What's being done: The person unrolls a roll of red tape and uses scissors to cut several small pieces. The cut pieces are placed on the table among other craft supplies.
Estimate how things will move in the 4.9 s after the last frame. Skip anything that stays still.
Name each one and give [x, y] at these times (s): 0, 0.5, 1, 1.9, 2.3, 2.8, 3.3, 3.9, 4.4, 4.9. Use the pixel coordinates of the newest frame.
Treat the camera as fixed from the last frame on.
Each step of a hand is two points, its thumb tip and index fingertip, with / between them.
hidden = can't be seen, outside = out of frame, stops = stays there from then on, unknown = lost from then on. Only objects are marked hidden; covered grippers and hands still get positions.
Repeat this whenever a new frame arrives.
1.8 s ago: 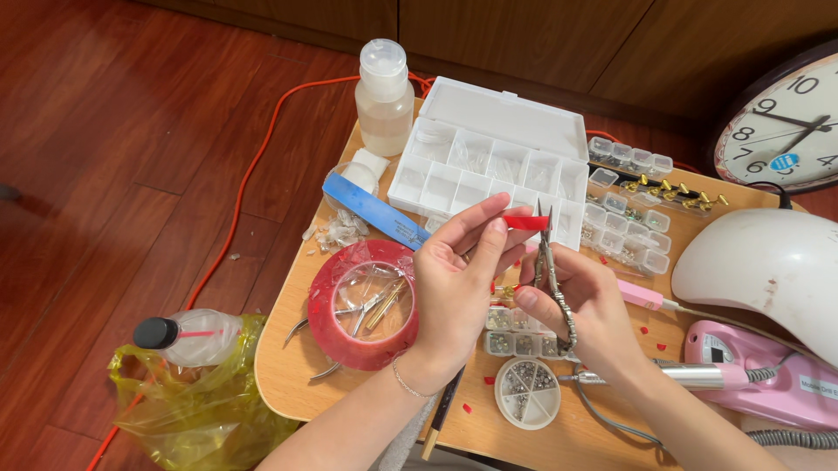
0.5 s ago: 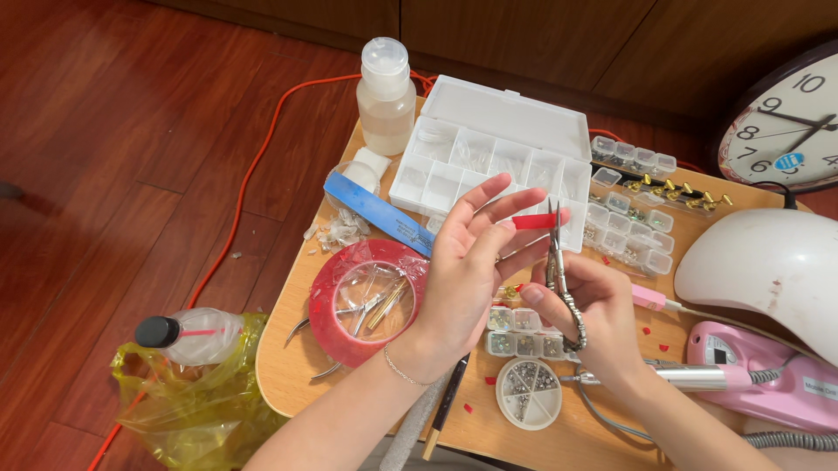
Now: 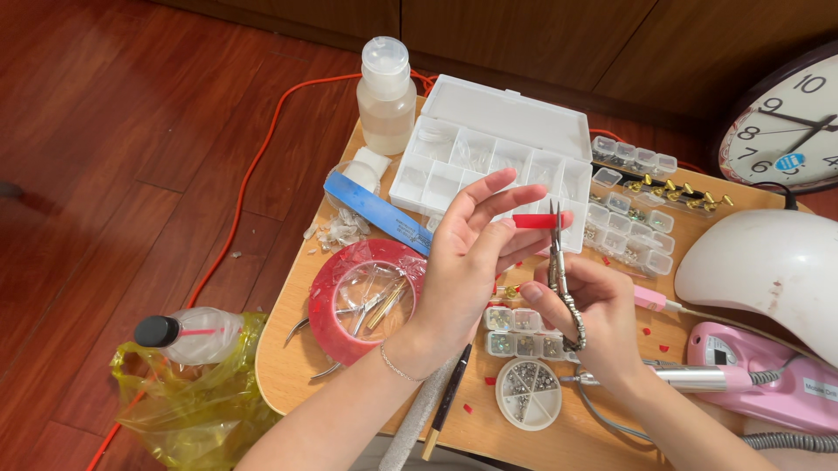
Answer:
ornate metal scissors: [559, 272] [557, 271] [557, 269] [559, 266] [562, 252] [570, 270] [642, 257] [512, 260] [481, 250] [499, 255]
strip of red tape: [534, 221] [533, 221] [532, 220] [535, 215] [527, 218] [515, 233] [413, 247] [460, 256] [412, 230] [470, 262]
small piece of red tape: hidden hidden hidden hidden hidden [544, 223] [627, 190] [498, 230] [464, 216] [507, 229]
left hand: [513, 220]/[518, 178] [510, 221]/[519, 182] [509, 218]/[519, 182] [515, 218]/[523, 186] [504, 221]/[530, 211] [493, 238]/[518, 228] [426, 236]/[436, 184] [469, 252]/[526, 310] [427, 221]/[463, 277] [469, 248]/[501, 304]
right hand: [522, 288]/[540, 303] [522, 286]/[536, 296] [521, 284]/[536, 296] [521, 274]/[536, 289] [558, 263]/[564, 266] [546, 290]/[566, 280] [592, 276]/[607, 275] [535, 313]/[516, 270] [550, 225]/[551, 216] [516, 226]/[521, 234]

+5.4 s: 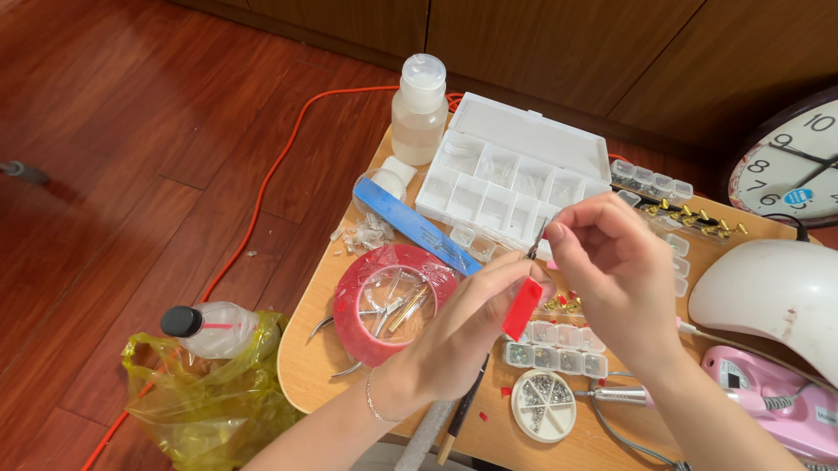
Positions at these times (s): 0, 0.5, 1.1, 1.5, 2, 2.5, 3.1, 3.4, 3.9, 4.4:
ornate metal scissors: [533, 253] [448, 262] [368, 270] [388, 287] stops
strip of red tape: [522, 309] [484, 314] [464, 323] [593, 382] [591, 376] [585, 375] [583, 374] [584, 374] [585, 369] [586, 365]
small piece of red tape: [546, 233] [595, 249] [605, 293] [592, 293] [587, 296] [585, 296] stops
left hand: [512, 284]/[532, 320] [476, 294]/[437, 331] [466, 304]/[406, 303] [593, 362]/[587, 329] [592, 357]/[565, 330] [586, 355]/[562, 329] [584, 357]/[564, 325] [585, 357]/[563, 325] [587, 350]/[563, 325] [583, 343]/[563, 324]
right hand: [554, 229]/[554, 239] [602, 244]/[596, 256] [600, 295]/[598, 293] [585, 294]/[582, 287] [581, 290]/[575, 287] [580, 289]/[574, 287] [578, 294]/[574, 289] [580, 295]/[574, 290] [589, 303]/[587, 298] [591, 317]/[585, 311]

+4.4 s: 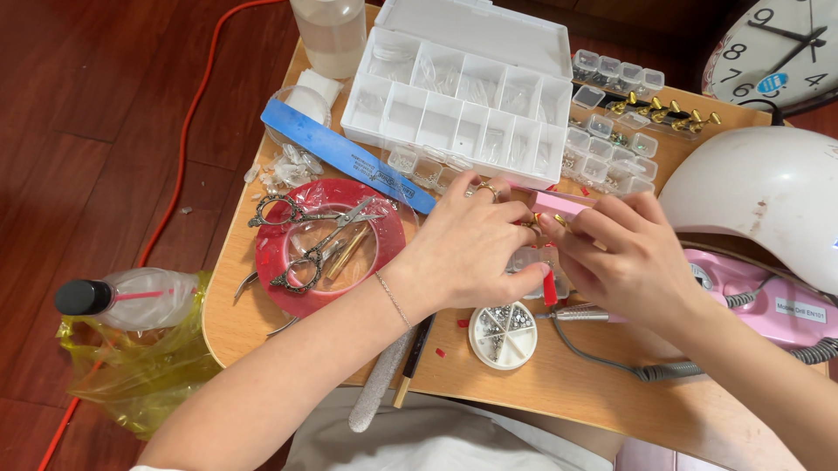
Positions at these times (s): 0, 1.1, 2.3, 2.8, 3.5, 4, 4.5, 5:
ornate metal scissors: [314, 229] [314, 229] [314, 229] [314, 229] [314, 229] [346, 215] [400, 190] [410, 213]
strip of red tape: [549, 287] [540, 288] [467, 200] [325, 190] [302, 188] [337, 151] [340, 147] [362, 163]
small piece of red tape: [536, 218] [539, 213] [515, 222] [490, 227] stops
left hand: [544, 265]/[525, 246] [540, 268]/[531, 244] [460, 183]/[476, 206] [308, 183]/[325, 194] [281, 179]/[299, 193] [306, 145]/[345, 158] [323, 143]/[335, 128] [335, 159]/[339, 129]
right hand: [553, 235]/[546, 229] [545, 222]/[535, 203] [515, 226]/[519, 218] [510, 223]/[526, 203] [365, 234]/[350, 223] [383, 195]/[381, 205] [399, 242]/[427, 212] [370, 261]/[381, 203]

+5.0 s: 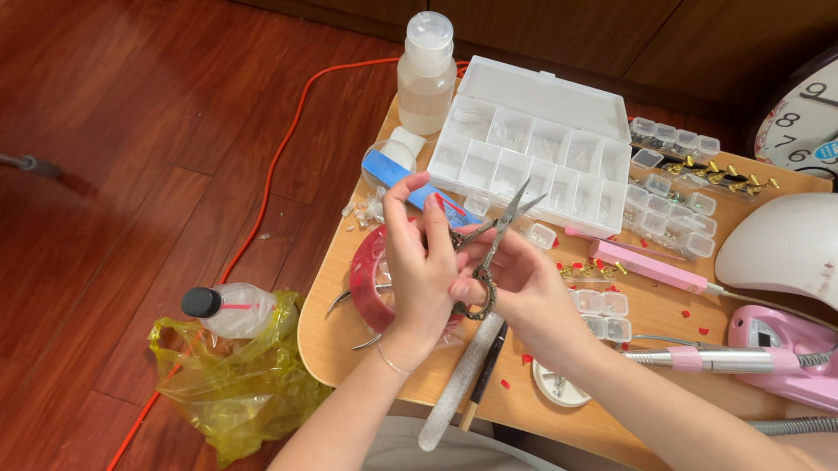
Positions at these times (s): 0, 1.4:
ornate metal scissors: [490, 249] [503, 265]
strip of red tape: [449, 204] [493, 212]
left hand: [429, 200]/[431, 176] [469, 218]/[464, 189]
right hand: [449, 288]/[457, 239] [469, 281]/[476, 267]

